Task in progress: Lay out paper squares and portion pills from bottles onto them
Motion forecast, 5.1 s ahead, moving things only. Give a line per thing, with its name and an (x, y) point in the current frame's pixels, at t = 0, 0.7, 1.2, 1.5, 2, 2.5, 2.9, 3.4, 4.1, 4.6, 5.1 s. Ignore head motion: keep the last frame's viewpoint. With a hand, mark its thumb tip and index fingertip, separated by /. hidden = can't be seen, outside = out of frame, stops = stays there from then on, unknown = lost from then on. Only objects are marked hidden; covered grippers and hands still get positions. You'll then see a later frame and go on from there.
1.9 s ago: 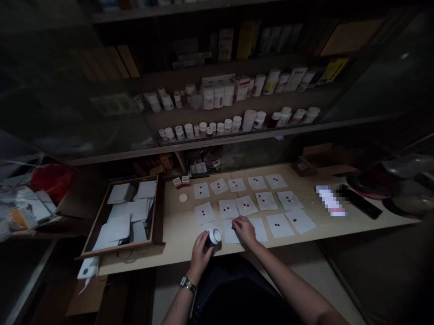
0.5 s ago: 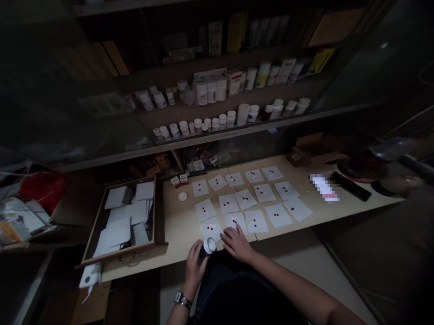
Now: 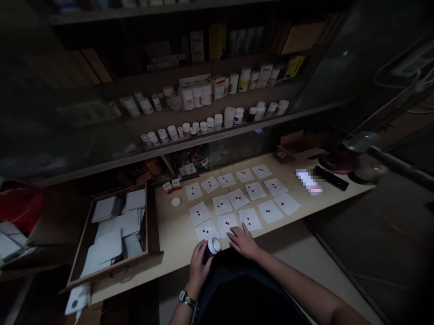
dark pill bottle with white neck: (212, 247) (238, 229) (254, 228) (250, 224) (245, 223) (247, 225) (249, 224) (247, 224) (244, 224) (250, 226) (245, 225)
left hand: (209, 256)/(208, 242) (236, 236)/(235, 223) (251, 238)/(251, 223) (247, 232)/(247, 218) (243, 231)/(241, 218) (246, 232)/(244, 218) (248, 232)/(247, 218) (245, 232)/(243, 219) (241, 232)/(239, 219) (248, 234)/(248, 219) (243, 233)/(243, 219)
right hand: (231, 243)/(226, 235) (245, 227)/(242, 229) (259, 228)/(257, 231) (255, 220)/(252, 224) (252, 218)/(252, 220) (254, 219)/(251, 221) (255, 224)/(252, 226) (256, 215)/(253, 219) (254, 212)/(249, 213) (255, 227)/(251, 228) (251, 224)/(248, 225)

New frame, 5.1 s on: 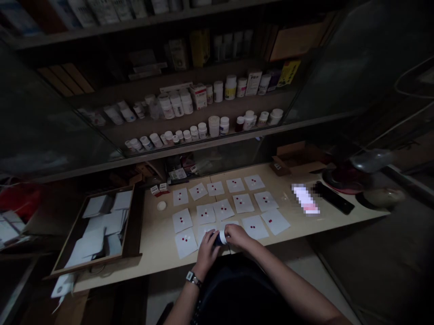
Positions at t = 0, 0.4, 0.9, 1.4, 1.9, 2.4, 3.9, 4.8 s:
dark pill bottle with white neck: (220, 238) (224, 239) (249, 237) (251, 237) (248, 237) (255, 238) (247, 235) (258, 233)
left hand: (217, 246)/(219, 232) (223, 248)/(223, 233) (247, 245)/(246, 231) (250, 247)/(247, 232) (247, 245)/(246, 230) (253, 247)/(252, 231) (245, 244)/(243, 229) (255, 242)/(256, 227)
right hand: (227, 238)/(224, 239) (232, 240)/(229, 241) (256, 235)/(253, 237) (256, 222)/(255, 225) (256, 230)/(255, 234) (260, 239)/(257, 241) (256, 224)/(253, 226) (263, 233)/(259, 236)

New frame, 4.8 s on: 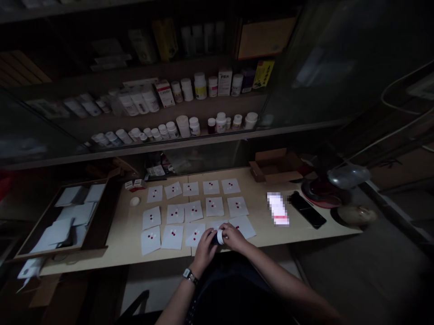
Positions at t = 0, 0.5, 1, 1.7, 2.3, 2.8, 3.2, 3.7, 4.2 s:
right hand: (223, 238)/(219, 240) (230, 242)/(226, 243) (229, 240)/(225, 241) (224, 237)/(222, 240) (220, 232)/(220, 235) (244, 221)/(242, 223) (240, 220)/(237, 220) (224, 234)/(218, 235) (224, 237)/(219, 238)

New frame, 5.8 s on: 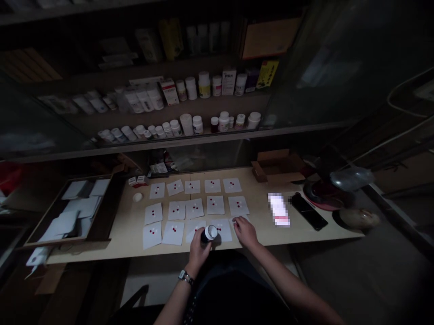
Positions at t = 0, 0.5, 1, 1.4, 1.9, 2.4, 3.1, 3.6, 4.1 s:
dark pill bottle with white neck: (209, 234) (181, 232) (136, 221) (127, 222) (139, 215) (148, 216) (149, 222) (152, 221) (153, 221)
white bottle cap: (137, 197) (137, 197) (137, 197) (140, 199) (144, 203) (149, 212) (156, 218) stops
left hand: (208, 241)/(205, 229) (181, 237)/(176, 226) (137, 226)/(135, 217) (129, 225)/(126, 218) (142, 218)/(141, 209) (150, 222)/(151, 209) (151, 228)/(154, 215) stops
right hand: (236, 224)/(232, 223) (194, 221)/(189, 219) (147, 202)/(146, 196) (135, 200)/(133, 194) (139, 206)/(145, 195) (146, 218)/(146, 206) (148, 224)/(157, 215) (150, 221)/(156, 213) (148, 225)/(155, 210)

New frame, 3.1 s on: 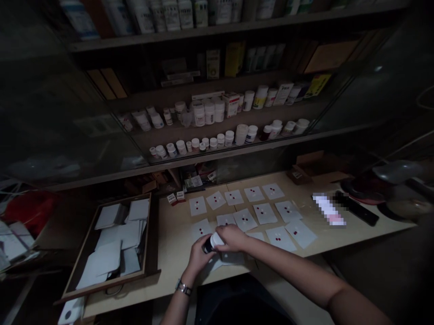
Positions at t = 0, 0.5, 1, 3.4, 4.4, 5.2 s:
dark pill bottle with white neck: (210, 245) (214, 243) (215, 243) (164, 204) stops
white bottle cap: (216, 239) (219, 238) (219, 239) (163, 202) stops
left hand: (215, 252)/(214, 236) (217, 250)/(216, 233) (218, 250)/(215, 235) (170, 211)/(166, 208) (264, 257)/(259, 249) (272, 260)/(267, 251)
right hand: (216, 247)/(219, 236) (220, 244)/(219, 234) (220, 249)/(217, 230) (222, 240)/(216, 240) (303, 240)/(295, 234) (341, 229)/(339, 223)

